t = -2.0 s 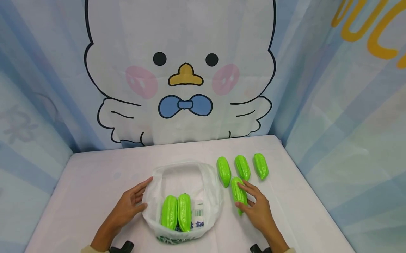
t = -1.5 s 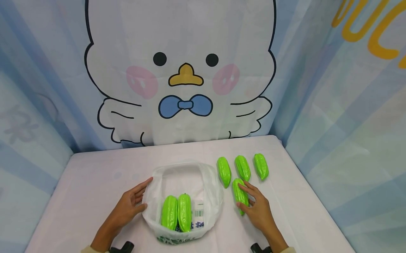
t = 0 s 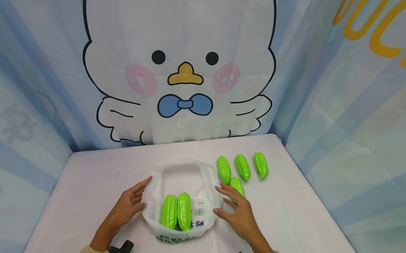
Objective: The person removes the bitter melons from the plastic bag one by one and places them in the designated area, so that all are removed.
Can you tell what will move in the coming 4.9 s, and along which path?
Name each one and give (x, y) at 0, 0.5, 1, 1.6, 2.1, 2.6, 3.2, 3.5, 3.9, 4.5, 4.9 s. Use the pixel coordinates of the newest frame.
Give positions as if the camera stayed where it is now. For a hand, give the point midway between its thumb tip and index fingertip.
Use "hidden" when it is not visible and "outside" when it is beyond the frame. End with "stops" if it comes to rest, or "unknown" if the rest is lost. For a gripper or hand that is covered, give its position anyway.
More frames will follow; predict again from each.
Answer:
green bitter melon: (184, 212) (184, 212) (184, 211) (186, 209) (190, 202) (197, 193) (211, 183) (219, 181) (233, 179) (249, 183) (256, 188)
right hand: (215, 197) (196, 203) (182, 208) (181, 208) (186, 199) (194, 191) (209, 181) (218, 178) (232, 176) (248, 178) (254, 183)

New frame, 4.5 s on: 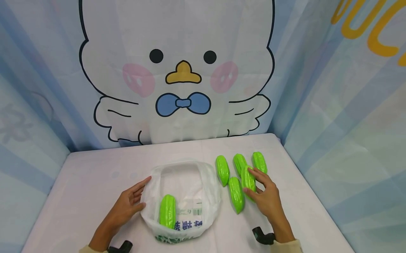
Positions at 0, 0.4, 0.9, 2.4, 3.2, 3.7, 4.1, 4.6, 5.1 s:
green bitter melon: (248, 182) (255, 187) (256, 190) stops
right hand: (246, 178) (252, 182) (254, 185) (238, 182) (206, 187) (188, 195) (177, 199) (166, 206) (168, 205)

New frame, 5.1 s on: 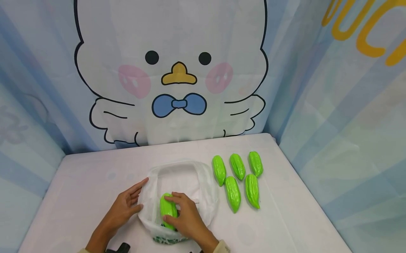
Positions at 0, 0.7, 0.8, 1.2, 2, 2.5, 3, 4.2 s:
green bitter melon: (169, 211) (180, 200) (181, 199) (189, 194) (209, 186) (224, 184) (244, 182) (272, 185)
right hand: (165, 205) (178, 193) (180, 192) (187, 188) (208, 180) (224, 177) (243, 174) (272, 176)

